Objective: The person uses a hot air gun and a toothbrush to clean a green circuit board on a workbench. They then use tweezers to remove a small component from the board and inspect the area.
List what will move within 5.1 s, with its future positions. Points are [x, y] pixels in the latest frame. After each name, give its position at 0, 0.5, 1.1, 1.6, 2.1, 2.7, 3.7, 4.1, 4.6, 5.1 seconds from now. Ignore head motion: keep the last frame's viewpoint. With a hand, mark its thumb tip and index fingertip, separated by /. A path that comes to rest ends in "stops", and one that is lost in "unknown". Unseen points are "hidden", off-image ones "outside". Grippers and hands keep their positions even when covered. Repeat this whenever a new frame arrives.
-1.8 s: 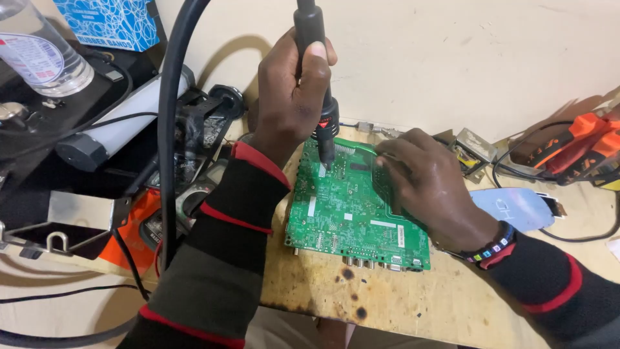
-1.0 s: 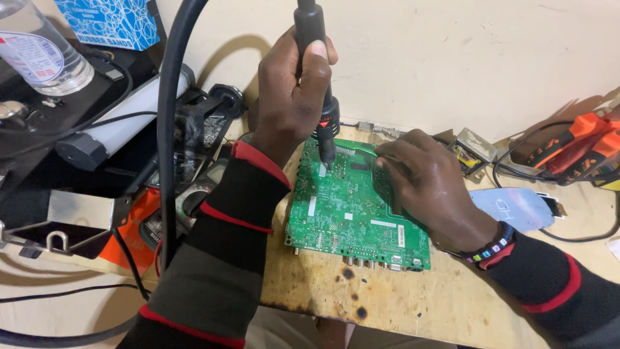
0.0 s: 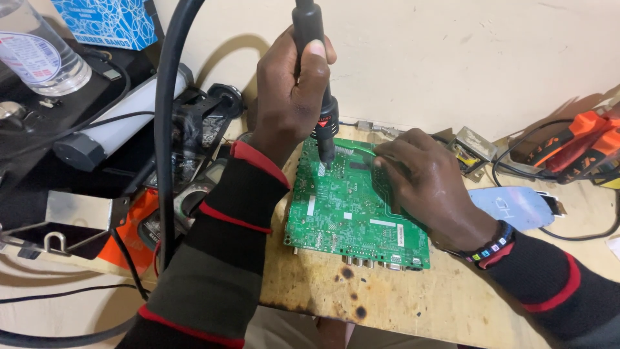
black hot air gun: [323, 95] [305, 82] [290, 75] [293, 74] [293, 80] [293, 81] [267, 63] [270, 63] [279, 71] [304, 93]
green circuit board: [356, 207] [356, 207] [366, 226] [353, 231] [370, 216] stops
green toothbrush: [369, 149] [369, 153] [372, 183] [360, 243] [396, 179] [497, 212] [504, 216] [504, 216] [504, 216] [491, 212]
small metal transformer: [471, 150] [471, 150] [471, 150] [471, 150] [471, 150] [471, 150] [474, 147] [482, 128] [391, 152] [390, 153]
left hand: [315, 47]/[330, 61] [293, 32]/[306, 38] [249, 17]/[277, 31] [252, 12]/[278, 25] [257, 24]/[283, 37] [257, 28]/[281, 37] [211, 21]/[242, 21] [218, 23]/[248, 23] [232, 17]/[271, 28] [291, 27]/[317, 58]
right hand: [379, 161]/[375, 150] [378, 164]/[375, 151] [397, 184]/[377, 173] [378, 249]/[382, 259] [405, 189]/[404, 186] [515, 225]/[530, 219] [465, 170]/[479, 128] [460, 147]/[496, 151] [385, 178]/[381, 128] [468, 250]/[483, 249]

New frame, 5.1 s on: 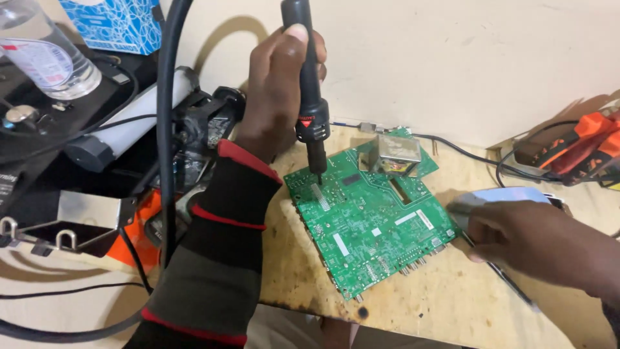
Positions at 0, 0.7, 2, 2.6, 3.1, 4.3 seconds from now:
black hot air gun: [309, 95] [310, 99] [315, 106] stops
green toothbrush: [497, 213] [487, 210] [392, 176] stops
left hand: [297, 31]/[322, 61] [297, 22]/[318, 66] [308, 34]/[326, 79] stops
right hand: [474, 252]/[489, 251] [494, 228]/[519, 229] [431, 185]/[414, 180] [422, 185]/[419, 185] [420, 187]/[423, 191] [420, 184]/[422, 190]

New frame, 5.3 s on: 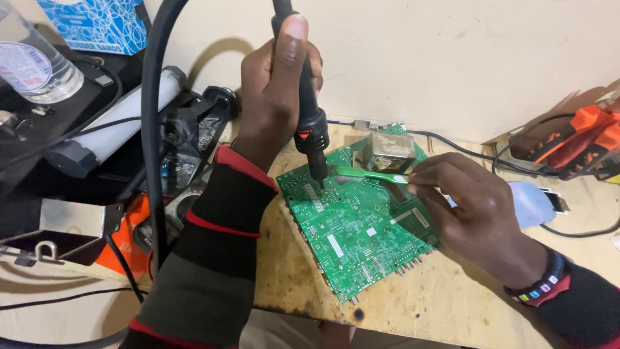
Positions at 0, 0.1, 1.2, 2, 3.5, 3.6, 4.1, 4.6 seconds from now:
black hot air gun: [305, 105] [305, 105] [311, 91] [256, 63] [311, 102] [312, 104] [313, 107] [314, 109]
green toothbrush: [397, 178] [397, 179] [396, 182] [374, 170] [412, 160] stops
left hand: [294, 30]/[316, 78] [294, 30]/[315, 79] [300, 9]/[323, 60] [186, 11]/[236, 22] [306, 26]/[324, 74] [307, 27]/[327, 79] [310, 35]/[330, 83] [311, 38]/[333, 84]
right hand: [412, 183]/[418, 190] [412, 184]/[416, 189] [408, 186]/[412, 193] [388, 185]/[386, 177] [427, 171]/[432, 164] [430, 171]/[432, 163] [415, 173]/[428, 164] [413, 174]/[426, 168]

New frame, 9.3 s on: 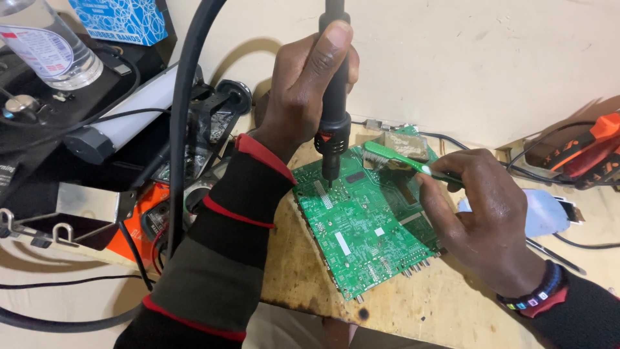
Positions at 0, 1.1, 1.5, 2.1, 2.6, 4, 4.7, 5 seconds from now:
black hot air gun: [333, 107] [333, 107] [334, 107] [334, 107] [334, 108] [335, 107] [273, 70] [277, 66]
green toothbrush: [422, 168] [422, 168] [423, 168] [422, 168] [422, 168] [422, 168] [389, 186] [375, 193]
left hand: [337, 38]/[353, 79] [338, 35]/[353, 81] [338, 35]/[353, 80] [338, 35]/[353, 80] [337, 37]/[353, 80] [338, 35]/[353, 80] [223, 2]/[268, 32] outside/[272, 31]
right hand: [425, 178]/[438, 171] [426, 177]/[437, 171] [424, 177]/[437, 170] [425, 177]/[436, 171] [424, 177]/[436, 172] [425, 178]/[436, 171] [406, 203]/[394, 188] [378, 231]/[393, 225]

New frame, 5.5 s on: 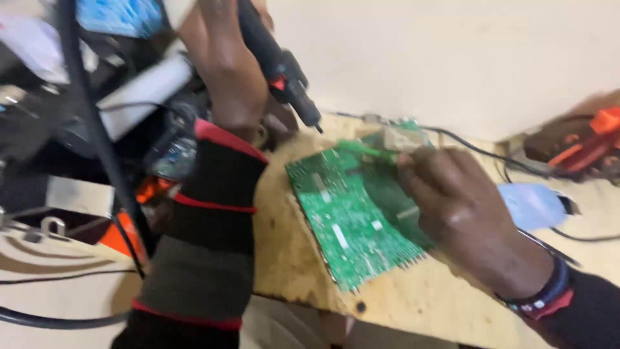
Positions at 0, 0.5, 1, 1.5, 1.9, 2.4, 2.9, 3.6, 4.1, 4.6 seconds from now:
black hot air gun: [271, 58] [270, 54] [283, 70] [319, 90] [323, 92] [319, 90] [316, 90] [306, 82] [306, 84] [310, 86]
green toothbrush: [389, 155] [371, 185] [421, 144] [441, 140] [435, 146] [485, 142] [475, 178] stops
metal tweezers: [544, 245] [544, 245] [544, 245] [544, 245] [544, 245] [544, 245] [544, 245] [383, 192] [347, 178] [341, 183]
left hand: outside/[262, 25] outside/[264, 8] outside/[290, 27] [307, 8]/[332, 62] [315, 13]/[340, 65] [307, 6]/[334, 64] [297, 4]/[329, 56] outside/[320, 47] [288, 1]/[319, 48] [293, 2]/[321, 54]
right hand: [420, 185]/[399, 159] [378, 223]/[378, 199] [457, 163]/[440, 149] [449, 152]/[450, 142] [441, 157]/[444, 149] [493, 153]/[496, 166] [514, 228]/[528, 235] [394, 217]/[388, 200] [359, 188]/[357, 177] [349, 188]/[363, 192]

